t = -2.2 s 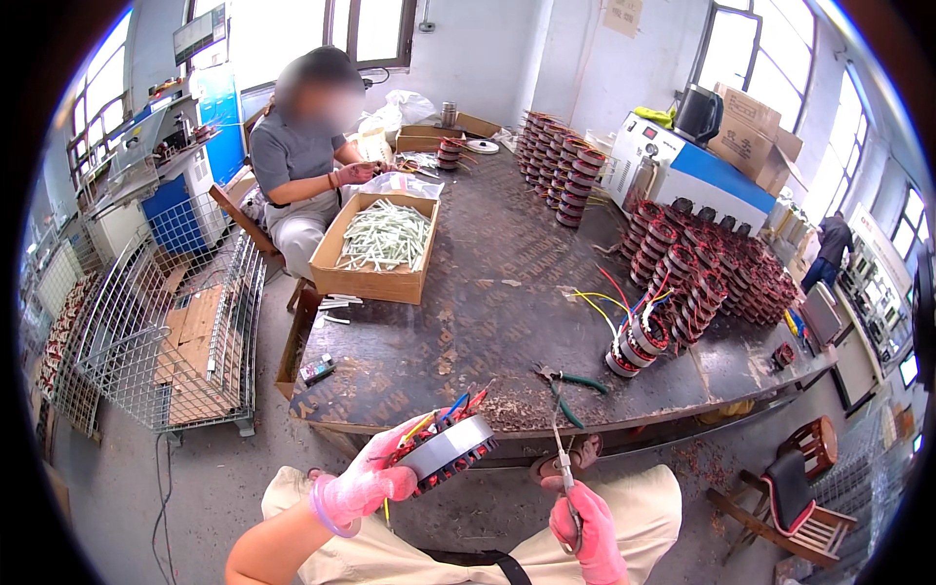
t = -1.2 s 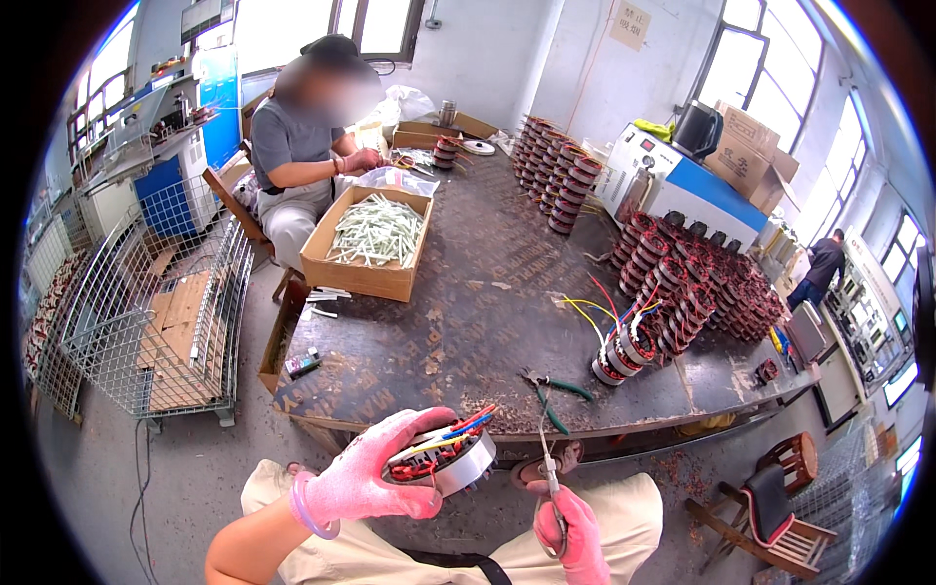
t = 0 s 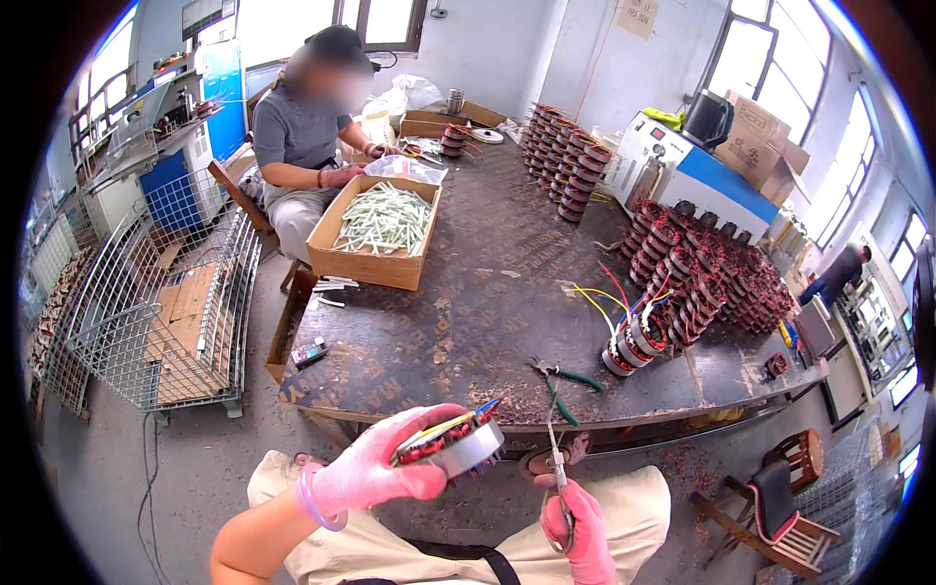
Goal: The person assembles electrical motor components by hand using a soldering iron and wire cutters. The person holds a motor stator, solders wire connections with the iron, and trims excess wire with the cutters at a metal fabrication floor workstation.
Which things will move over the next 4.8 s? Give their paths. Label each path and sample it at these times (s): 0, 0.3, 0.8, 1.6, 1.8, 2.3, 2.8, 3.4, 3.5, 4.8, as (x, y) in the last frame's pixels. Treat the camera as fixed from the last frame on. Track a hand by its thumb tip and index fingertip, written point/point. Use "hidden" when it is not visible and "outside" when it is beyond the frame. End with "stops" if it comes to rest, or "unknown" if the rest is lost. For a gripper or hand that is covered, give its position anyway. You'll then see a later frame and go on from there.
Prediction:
motor stator with short colored leads: (452, 446) (435, 453) (438, 446) (411, 422) (414, 426) (422, 428) (428, 430) (423, 421) (417, 418) (488, 228)
slim metal soldering torch: (559, 465) (557, 463) (560, 464) (559, 465) (557, 464) (557, 464) (558, 465) (560, 465) (561, 463) (469, 428)
left hand: (448, 480)/(461, 414) (379, 442)/(435, 426) (382, 432)/(440, 419) (431, 481)/(404, 370) (432, 489)/(401, 368) (441, 485)/(412, 368) (446, 477)/(418, 372) (441, 465)/(411, 369) (436, 456)/(406, 365) (438, 409)/(455, 430)
right hand: (574, 487)/(541, 483) (569, 485)/(537, 484) (570, 486)/(539, 484) (568, 485)/(536, 483) (568, 486)/(536, 482) (568, 485)/(537, 483) (568, 486)/(537, 484) (569, 488)/(538, 484) (568, 486)/(537, 484) (491, 438)/(458, 454)

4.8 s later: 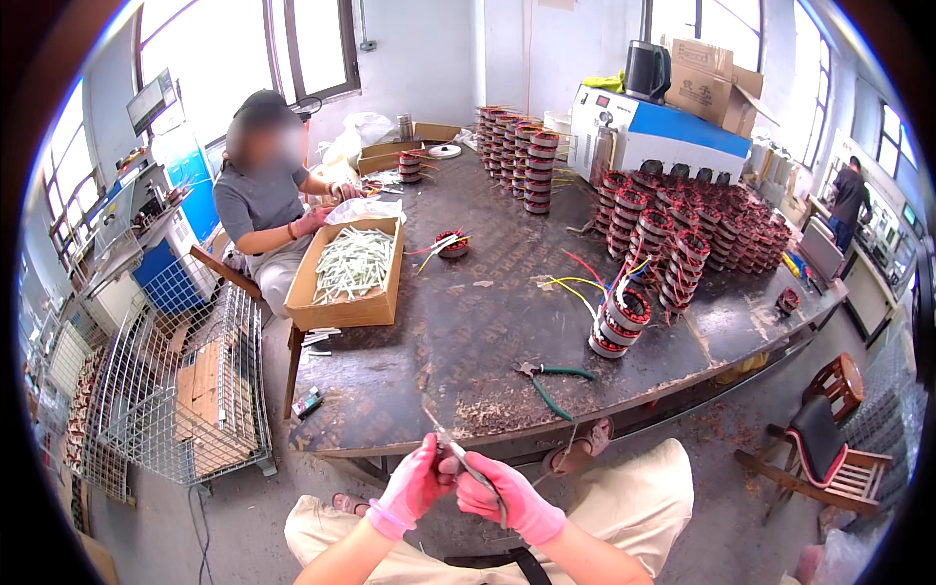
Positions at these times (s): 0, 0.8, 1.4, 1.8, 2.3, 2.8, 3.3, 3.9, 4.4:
slim metal soldering torch: (452, 446) (353, 398) stops
green-handled wire cutters: (550, 383) (550, 383) (550, 383) (550, 383) (550, 383) (546, 389) (582, 437) (538, 471) (508, 471)
motor stator with long colored leads: (629, 309) (629, 309) (629, 309) (629, 309) (629, 309) (571, 293) (464, 391) (467, 379) (480, 403)
left hand: (426, 432)/(448, 449) (340, 401)/(334, 404) (334, 395)/(323, 386) (326, 388)/(316, 374) (599, 299)/(569, 295) (556, 291)/(543, 289) (441, 380)/(425, 385) (466, 379)/(464, 349) (491, 402)/(489, 380)
right hand: (475, 451)/(445, 472) (499, 288)/(502, 280) (516, 302)/(516, 297) (610, 418)/(622, 397) (510, 401)/(534, 352) (532, 403)/(548, 386) (573, 435)/(555, 439) (540, 471)/(509, 480) (515, 453)/(479, 477)

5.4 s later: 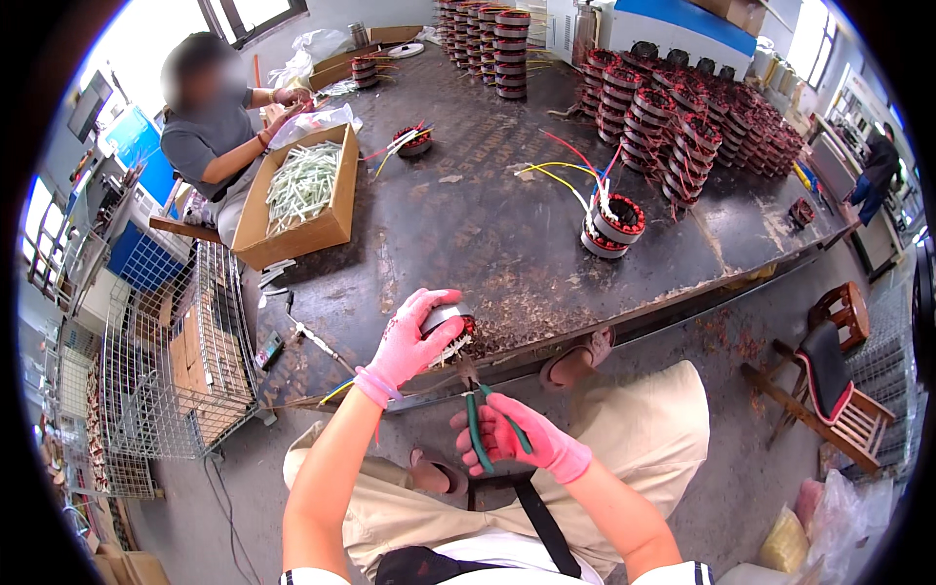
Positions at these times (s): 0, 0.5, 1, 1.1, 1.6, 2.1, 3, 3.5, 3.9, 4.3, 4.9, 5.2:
green-handled wire cutters: (487, 417) (487, 405) (469, 415) (469, 415) (510, 398) (570, 276) stops
motor stator with long colored leads: (448, 326) (450, 332) (446, 331) (445, 332) (445, 327) (430, 317) (440, 324) (439, 326) (438, 323) (433, 331) stops
white insulating sleeve: hidden hidden hidden hidden hidden hidden hidden hidden hidden (334, 277) (285, 283) (283, 288)
left hand: (457, 327)/(455, 299) (455, 341)/(459, 312) (453, 337)/(454, 308) (452, 339)/(455, 310) (444, 304)/(450, 293) (431, 293)/(436, 289) (439, 300)/(443, 296) (443, 310)/(450, 297) (454, 335)/(443, 330) (333, 275)/(350, 273) (289, 293)/(281, 284) (310, 289)/(304, 278)
right hand: (494, 391)/(457, 422) (501, 383)/(458, 413) (487, 389)/(436, 418) (487, 389)/(436, 416) (522, 384)/(493, 398) (456, 363)/(450, 330) (446, 377)/(447, 358) (448, 365)/(439, 347) (469, 379)/(465, 359) stops

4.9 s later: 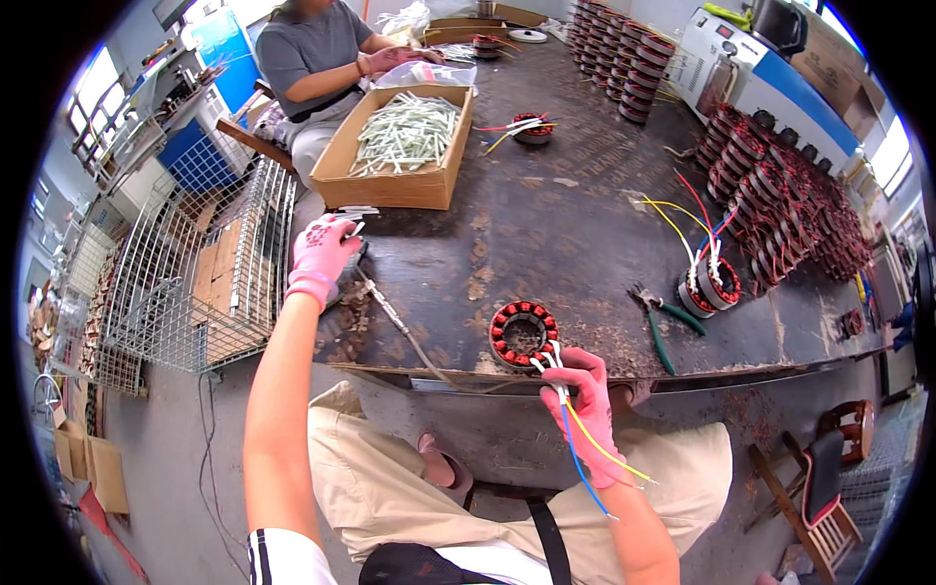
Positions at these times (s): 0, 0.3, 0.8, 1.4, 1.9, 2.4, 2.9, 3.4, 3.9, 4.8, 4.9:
motor stator with long colored leads: (524, 335) (518, 334) (530, 332) (536, 332) (536, 332) (544, 343) (528, 338) (532, 396) (547, 433) (533, 447) (533, 444)
small bunch of white insulating sleeves: (554, 360) (548, 360) (544, 371) (569, 366) (871, 264) hidden hidden hidden hidden hidden hidden
left hand: (357, 242)/(350, 230) (388, 246)/(384, 231) (529, 320)/(545, 307) (535, 321)/(554, 308) (533, 317)/(554, 306) (540, 326)/(561, 309) (514, 387)/(548, 302) (491, 415)/(534, 353) (487, 444)/(558, 380) (447, 437)/(558, 384) (452, 441)/(550, 382)
right hand: (539, 396)/(544, 375) (537, 393)/(540, 373) (541, 372)/(532, 357) (550, 369)/(542, 357) (889, 268)/(866, 229) (418, 93)/(422, 81) (643, 266)/(627, 250) (612, 431)/(604, 393) (608, 454)/(608, 411) (557, 443)/(569, 407) (557, 442)/(568, 419)

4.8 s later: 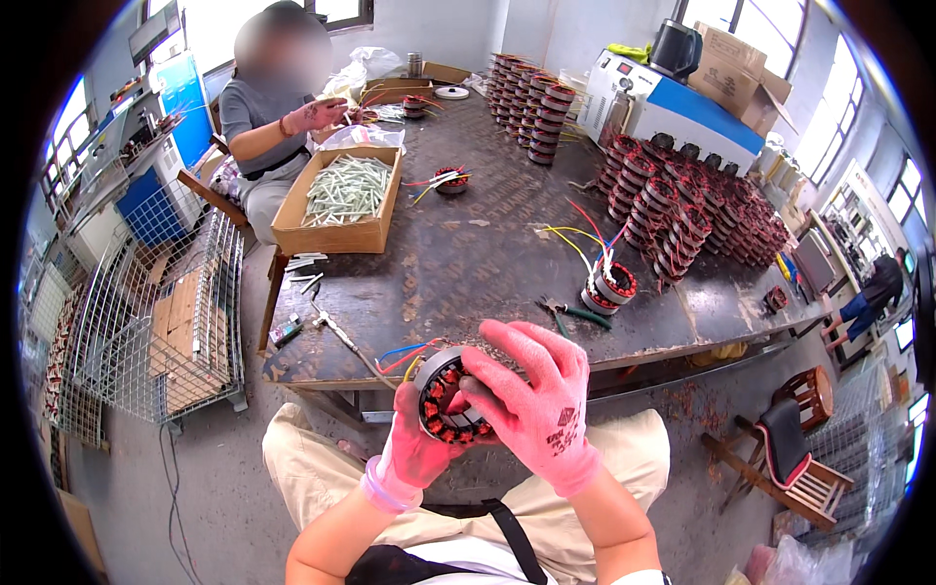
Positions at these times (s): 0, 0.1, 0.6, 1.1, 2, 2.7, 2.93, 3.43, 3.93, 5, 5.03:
motor stator with long colored leads: (458, 396) (458, 395) (465, 402) (463, 406) (467, 427) (474, 430) (482, 431) (457, 400) (444, 387) (472, 387) (474, 387)
left hand: (394, 387)/(475, 359) (398, 392)/(470, 360) (414, 423)/(470, 365) (382, 406)/(473, 363) (367, 414)/(480, 387) (348, 421)/(480, 386) (383, 428)/(499, 392) (477, 461)/(459, 355) (462, 419)/(429, 336) (460, 428)/(468, 363) (460, 427)/(469, 364)
right hand: (476, 392)/(474, 352) (476, 392)/(475, 361) (485, 403)/(493, 393) (493, 411)/(517, 377) (483, 446)/(506, 378) (499, 439)/(512, 381) (509, 436)/(517, 381) (521, 417)/(523, 372) (497, 411)/(487, 378) (531, 394)/(517, 398) (529, 397)/(515, 403)

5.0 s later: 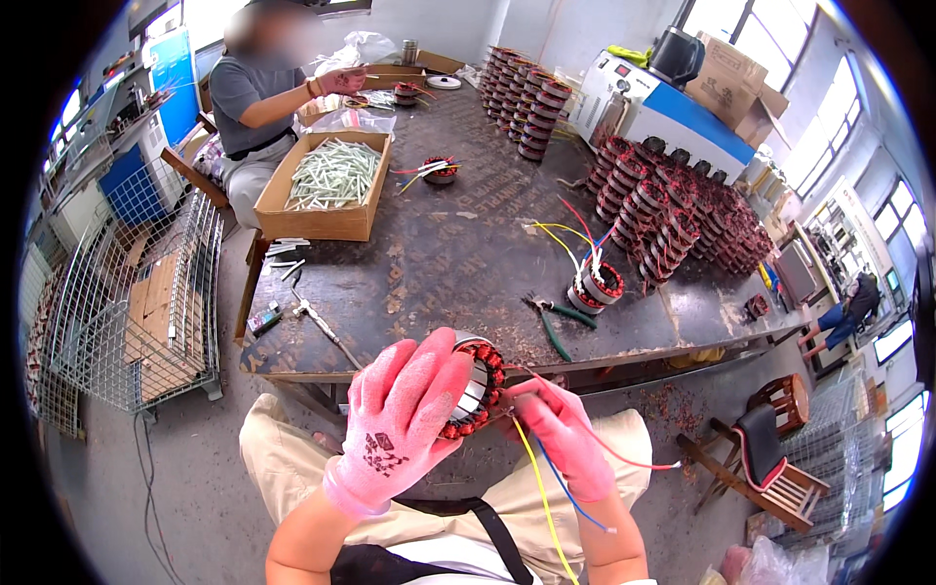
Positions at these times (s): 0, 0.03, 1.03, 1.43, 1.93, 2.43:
motor stator with long colored leads: (464, 385) (465, 385) (495, 386) (514, 403) (539, 411) (565, 419)
left hand: (450, 427)/(463, 361) (450, 426)/(464, 361) (468, 423)/(486, 406) (470, 411)/(513, 381) (438, 415)/(436, 382) (486, 421)/(499, 377)
right hand: (523, 392)/(507, 396) (521, 396)/(505, 401) (543, 406)/(526, 381) (489, 456)/(504, 413) (551, 476)/(532, 431) (584, 428)/(564, 416)

